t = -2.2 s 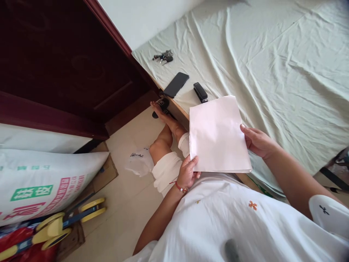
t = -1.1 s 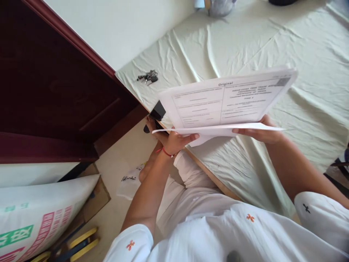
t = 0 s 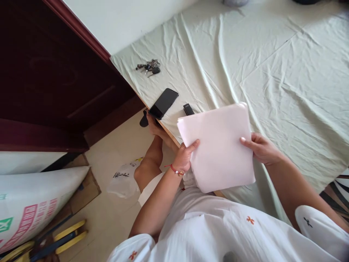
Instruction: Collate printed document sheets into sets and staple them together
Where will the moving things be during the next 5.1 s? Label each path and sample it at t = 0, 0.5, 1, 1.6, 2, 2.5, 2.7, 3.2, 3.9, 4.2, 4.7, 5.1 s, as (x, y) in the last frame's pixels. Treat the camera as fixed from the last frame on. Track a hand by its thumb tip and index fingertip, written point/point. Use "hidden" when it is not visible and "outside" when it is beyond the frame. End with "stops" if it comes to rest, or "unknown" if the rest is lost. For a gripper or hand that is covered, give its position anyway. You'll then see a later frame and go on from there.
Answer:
stack of printed white paper sheets: (219, 148) (219, 121) (229, 137) (232, 135) (229, 130) (231, 143) (234, 148) (241, 160) (234, 152) (233, 148) (232, 145) (231, 145)
left hand: (199, 140)/(198, 136) (196, 130)/(193, 125) (193, 133)/(189, 122) (199, 138)/(198, 133) (192, 132)/(192, 131) (190, 138)/(189, 143) (197, 142)/(196, 145) (203, 144)/(200, 149) (192, 131)/(189, 128) (194, 129)/(188, 127) (186, 129)/(193, 122) (186, 131)/(198, 124)
right hand: (240, 139)/(234, 143) (245, 146)/(245, 133) (250, 149)/(250, 141) (250, 139)/(250, 136) (248, 138)/(251, 134) (266, 138)/(264, 135) (265, 138)/(259, 135) (242, 133)/(243, 137) (232, 121)/(237, 122) (233, 118)/(237, 119) (234, 118)/(238, 119) (236, 118)/(238, 120)

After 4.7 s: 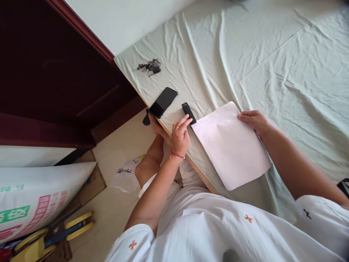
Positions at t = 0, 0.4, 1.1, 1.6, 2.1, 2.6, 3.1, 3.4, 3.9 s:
stack of printed white paper sheets: (231, 145) (231, 144) (237, 149) (221, 133) (221, 133) (217, 132) (215, 130) (221, 133) (222, 135)
left hand: (185, 128)/(192, 121) (186, 130)/(197, 123) (189, 129)/(185, 118) (203, 138)/(200, 147) (195, 137)/(194, 147) (194, 137)/(196, 141) (190, 136)/(193, 135) (192, 137)/(193, 133) (197, 138)/(193, 134)
right hand: (234, 117)/(238, 119) (236, 117)/(238, 119) (255, 123)/(256, 125) (239, 116)/(239, 117) (237, 119)/(235, 122) (259, 108)/(260, 113) (259, 109)/(257, 113) (254, 111)/(256, 114) (238, 117)/(242, 111)

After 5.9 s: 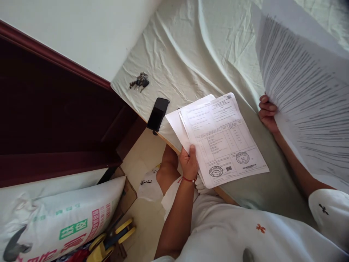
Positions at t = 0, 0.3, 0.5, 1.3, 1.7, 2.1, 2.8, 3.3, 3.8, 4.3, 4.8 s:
stack of printed white paper sheets: (221, 138) (220, 140) (229, 134) (230, 135) (230, 140) (231, 138) (233, 130) (234, 133) (234, 133) (240, 132) (232, 143)
left hand: (193, 144)/(194, 139) (193, 145)/(194, 139) (194, 145)/(195, 140) (195, 145)/(196, 140) (195, 146)/(197, 140) (194, 145)/(197, 139) (198, 147)/(199, 142) (199, 147)/(199, 141) (197, 146)/(198, 140) stops

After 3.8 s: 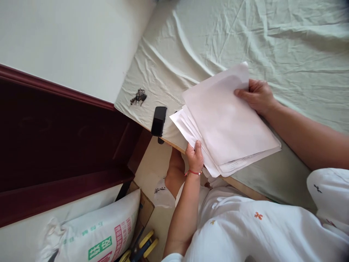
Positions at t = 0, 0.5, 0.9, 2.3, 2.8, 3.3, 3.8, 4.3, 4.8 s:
stack of printed white paper sheets: (229, 122) (234, 119) (229, 131) (225, 125) (226, 127) (228, 123) (233, 118) (229, 118) (226, 123)
left hand: (198, 140)/(199, 136) (198, 140)/(198, 136) (196, 140)/(197, 136) (197, 142)/(196, 135) (198, 142)/(198, 136) (195, 141)/(194, 139) (194, 140)/(198, 143) (198, 141)/(197, 148) (191, 142)/(192, 148)
right hand: (233, 93)/(233, 89) (246, 79)/(249, 74) (247, 79)/(248, 73) (229, 100)/(228, 93) (229, 103)/(228, 97) (235, 93)/(237, 90) (247, 83)/(247, 72) stops

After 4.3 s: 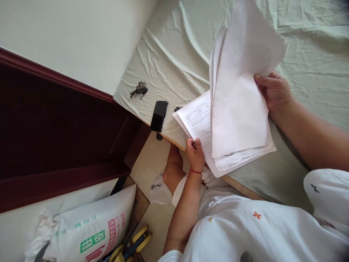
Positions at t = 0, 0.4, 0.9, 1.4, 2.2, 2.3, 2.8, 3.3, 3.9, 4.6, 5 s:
stack of printed white paper sheets: (232, 116) (228, 121) (223, 125) (218, 129) (228, 118) (228, 118) (224, 121) (222, 124) (225, 122) (222, 129) (223, 132)
left hand: (198, 138)/(197, 145) (191, 138)/(191, 145) (192, 138)/(187, 137) (192, 139)/(194, 143) (196, 140)/(199, 144) (197, 140)/(199, 144) (196, 140)/(199, 148) (195, 139)/(196, 148) (195, 139)/(196, 148) (196, 138)/(198, 146) (196, 138)/(197, 149)

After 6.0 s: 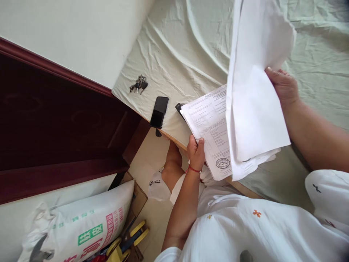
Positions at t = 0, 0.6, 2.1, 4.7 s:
stack of printed white paper sheets: (226, 127) (224, 132) (231, 121) hidden
right hand: (260, 72)/(261, 68) (261, 73)/(261, 69) (238, 95)/(238, 93) unknown

